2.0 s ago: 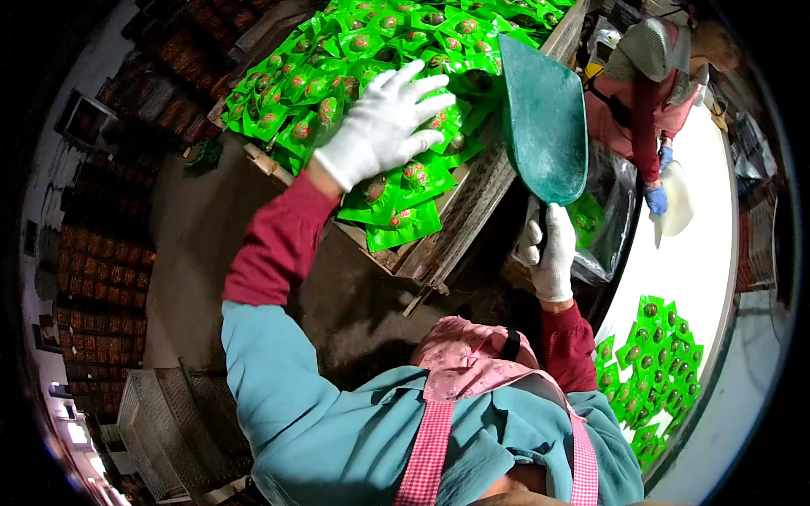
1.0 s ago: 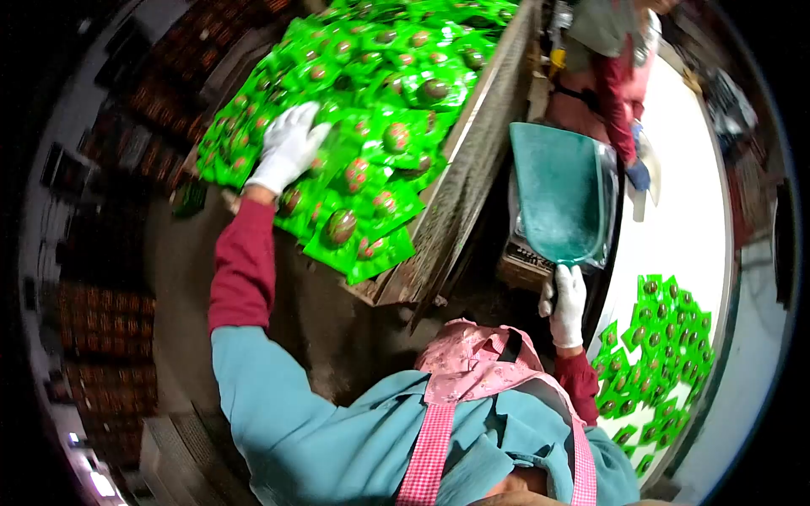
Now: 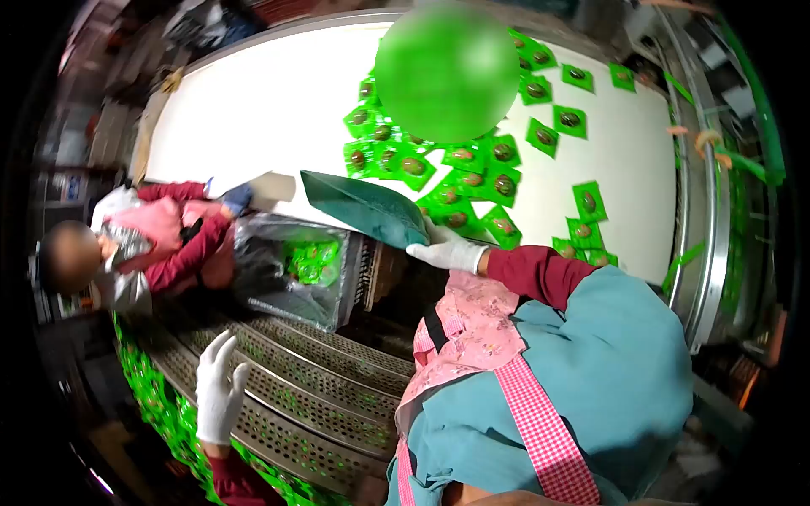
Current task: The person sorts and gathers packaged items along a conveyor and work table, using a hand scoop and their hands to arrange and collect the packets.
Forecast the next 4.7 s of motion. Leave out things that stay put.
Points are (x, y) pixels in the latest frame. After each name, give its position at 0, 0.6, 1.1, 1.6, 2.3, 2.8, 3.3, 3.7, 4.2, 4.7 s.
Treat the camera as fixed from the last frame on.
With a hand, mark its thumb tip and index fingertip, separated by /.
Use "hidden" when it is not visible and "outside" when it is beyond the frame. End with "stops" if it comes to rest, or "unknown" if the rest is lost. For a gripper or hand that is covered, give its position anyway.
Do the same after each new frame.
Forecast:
dark green plastic scoop: (370, 210) (623, 204) (434, 154) (405, 95) (515, 97) (578, 66) (435, 23) (400, 77) (509, 128) (391, 166)
bunch of green egg packets: (449, 133) (449, 133) (404, 122) (377, 108) (384, 97) (395, 103) (384, 104) (358, 131) (353, 164) (332, 169)
left hand: (243, 370)/(232, 341) (487, 245)/(495, 219) (404, 213)/(394, 190) (379, 191)/(367, 179) (385, 196)/(378, 181) (383, 197)/(379, 180) (381, 201)/(376, 182) (379, 194)/(364, 176) (377, 195)/(362, 180) (321, 181)/(304, 174)
right hand: (411, 248)/(413, 220) (616, 248)/(630, 249) (447, 206)/(467, 196) (427, 159)/(430, 162) (542, 150)/(550, 134) (588, 99)/(595, 116) (463, 41)/(473, 52) (438, 96)/(446, 93) (526, 173)/(540, 152) (451, 191)/(451, 159)

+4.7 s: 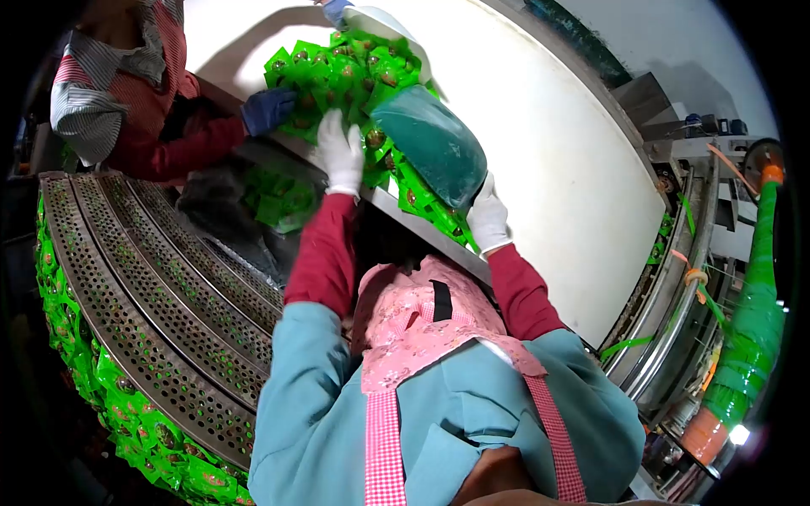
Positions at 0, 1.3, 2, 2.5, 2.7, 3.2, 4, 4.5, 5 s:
dark green plastic scoop: (432, 147) (432, 182) (465, 207) (468, 209) (455, 209) (167, 421) outside (180, 490) (113, 478)
bunch of green egg packets: (373, 120) (420, 139) (458, 173) (454, 162) (430, 160) (127, 424) outside outside outside
left hand: (357, 128)/(341, 111) (417, 118)/(405, 101) (444, 149)/(434, 130) (438, 131)/(421, 108) (399, 124)/(369, 99) (102, 469)/(90, 455) outside outside outside
right hand: (479, 201)/(494, 172) (448, 184)/(442, 199) (483, 221)/(472, 218) (492, 221)/(485, 189) (486, 220)/(469, 187) (152, 423)/(162, 415) outside/(175, 493) (140, 500)/(133, 486) unknown

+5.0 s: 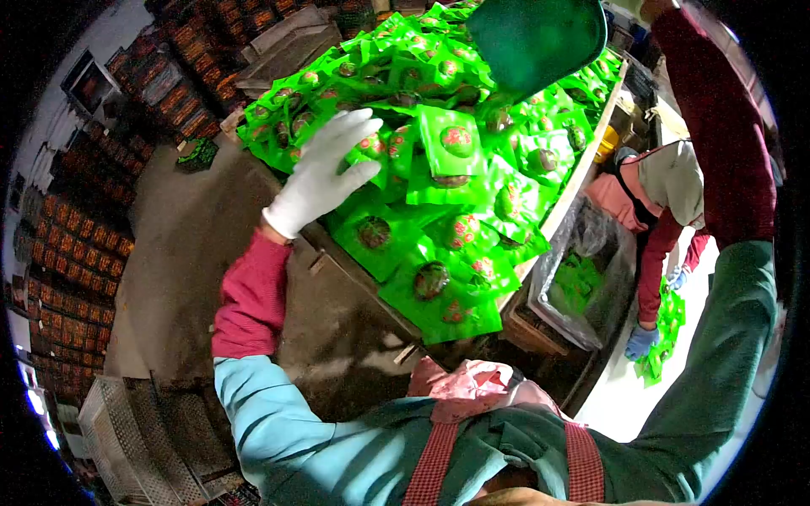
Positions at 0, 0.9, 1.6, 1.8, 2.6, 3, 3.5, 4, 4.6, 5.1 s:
dark green plastic scoop: (537, 38) (600, 130) (587, 159) (586, 156) (605, 236) (629, 263) (613, 261) (609, 258) (585, 247) (591, 238)
bunch of green egg packets: (430, 158) (480, 186) (466, 198) (466, 198) (466, 198) (496, 177) (487, 178) (486, 169) stops
left hand: (369, 172)/(375, 125) (454, 170)/(471, 135) (457, 262)/(457, 220) (440, 254)/(457, 216) (508, 156)/(522, 127) (546, 143)/(555, 131) (540, 176)/(547, 151) (528, 144)/(529, 112) (520, 147)/(519, 119) (521, 151)/(529, 130)
right hand: outside (635, 190)/(646, 184) (616, 227)/(617, 220) (613, 226)/(613, 218) (621, 308)/(623, 300) (635, 334)/(638, 326) (625, 331)/(630, 322) (620, 328)/(623, 318) (604, 316)/(608, 307) (607, 304)/(609, 297)

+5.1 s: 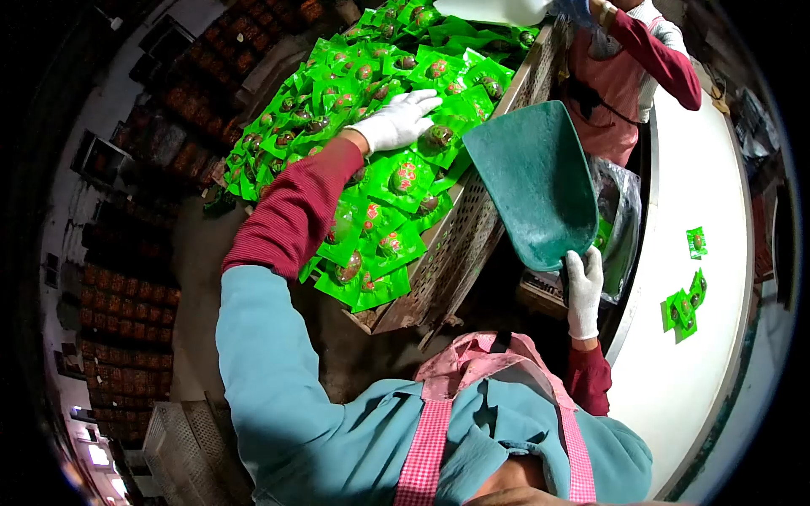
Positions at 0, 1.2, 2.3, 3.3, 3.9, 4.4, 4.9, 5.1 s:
dark green plastic scoop: (534, 185) (583, 224) (581, 230) (621, 283) (608, 316) (610, 315) (623, 347) (618, 380)
bunch of green egg packets: (402, 154) (411, 150) (412, 172) hidden hidden hidden hidden hidden
left hand: (428, 122)/(436, 100) (416, 105)/(412, 95) (451, 153)/(454, 112) (505, 185)/(527, 171) (496, 195)/(520, 188) (494, 212)/(520, 206) (490, 216)/(514, 211) (489, 224)/(510, 218)
right hand: (572, 253)/(575, 245) (606, 290)/(610, 284) (602, 295)/(605, 290) (613, 321)/(613, 325) (604, 345)/(606, 348) (589, 360)/(597, 362) (592, 392)/(587, 386) (585, 411)/(568, 410)

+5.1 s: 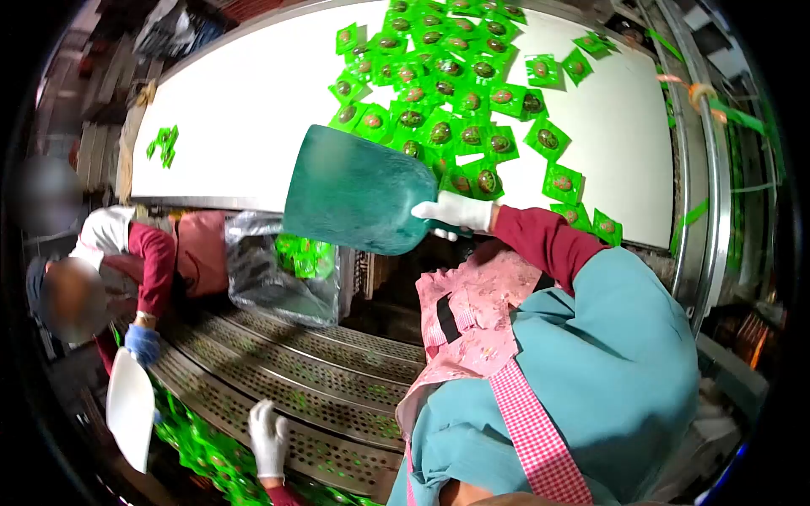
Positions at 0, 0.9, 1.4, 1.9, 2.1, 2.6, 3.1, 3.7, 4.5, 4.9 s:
dark green plastic scoop: (359, 192) (544, 133) (364, 113) (573, 25) (613, 55) (427, 87) (506, 1) (333, 48) (404, 135) (513, 160)
bunch of green egg packets: (443, 95) (432, 101) (383, 77) (368, 60) (368, 60) (343, 76) (313, 97) (303, 120) (314, 153) (329, 154)
left hand: (283, 422)/(270, 406) (382, 209)/(369, 173) (370, 185)/(351, 159) (336, 168)/(320, 158) (337, 171)/(322, 160) (336, 174)/(323, 160) (332, 174)/(320, 159) (328, 168)/(306, 158) (314, 180)/(294, 168) (293, 161)/(275, 158)
right hand: (416, 211)/(430, 227) (536, 181)/(573, 182) (367, 172)/(383, 171) (557, 68)/(562, 70) (604, 92)/(612, 95) (482, 122)/(485, 112) (523, 30)/(538, 44) (375, 66)/(391, 63) (454, 171)/(460, 154) (563, 160)/(570, 168)

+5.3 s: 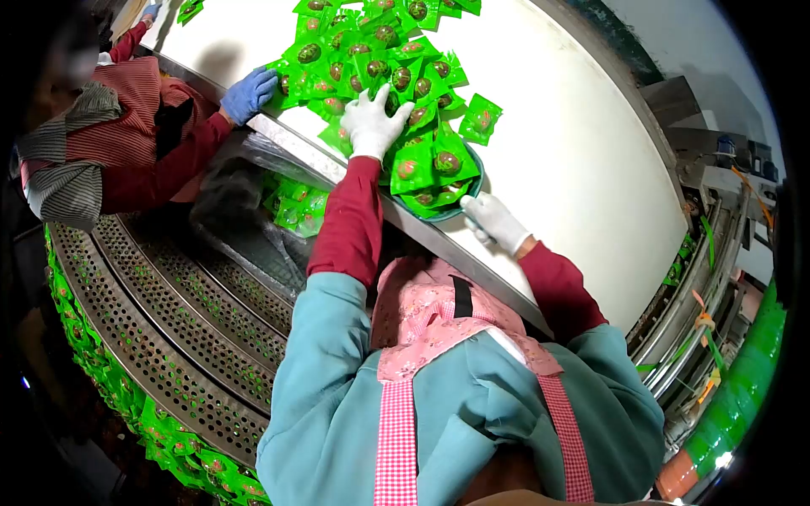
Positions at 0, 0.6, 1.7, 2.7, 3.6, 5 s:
dark green plastic scoop: (433, 180) (433, 180) (475, 203) outside outside (164, 464)
bunch of green egg packets: (424, 145) (420, 150) (444, 157) (171, 504) outside (177, 472)
left hand: (410, 107)/(386, 87) (379, 111)/(348, 95) (399, 146)/(368, 117) outside outside outside/(192, 502)
right hand: (464, 200)/(469, 218) (461, 203)/(459, 213) (505, 235)/(502, 235) outside outside (129, 465)/(121, 459)

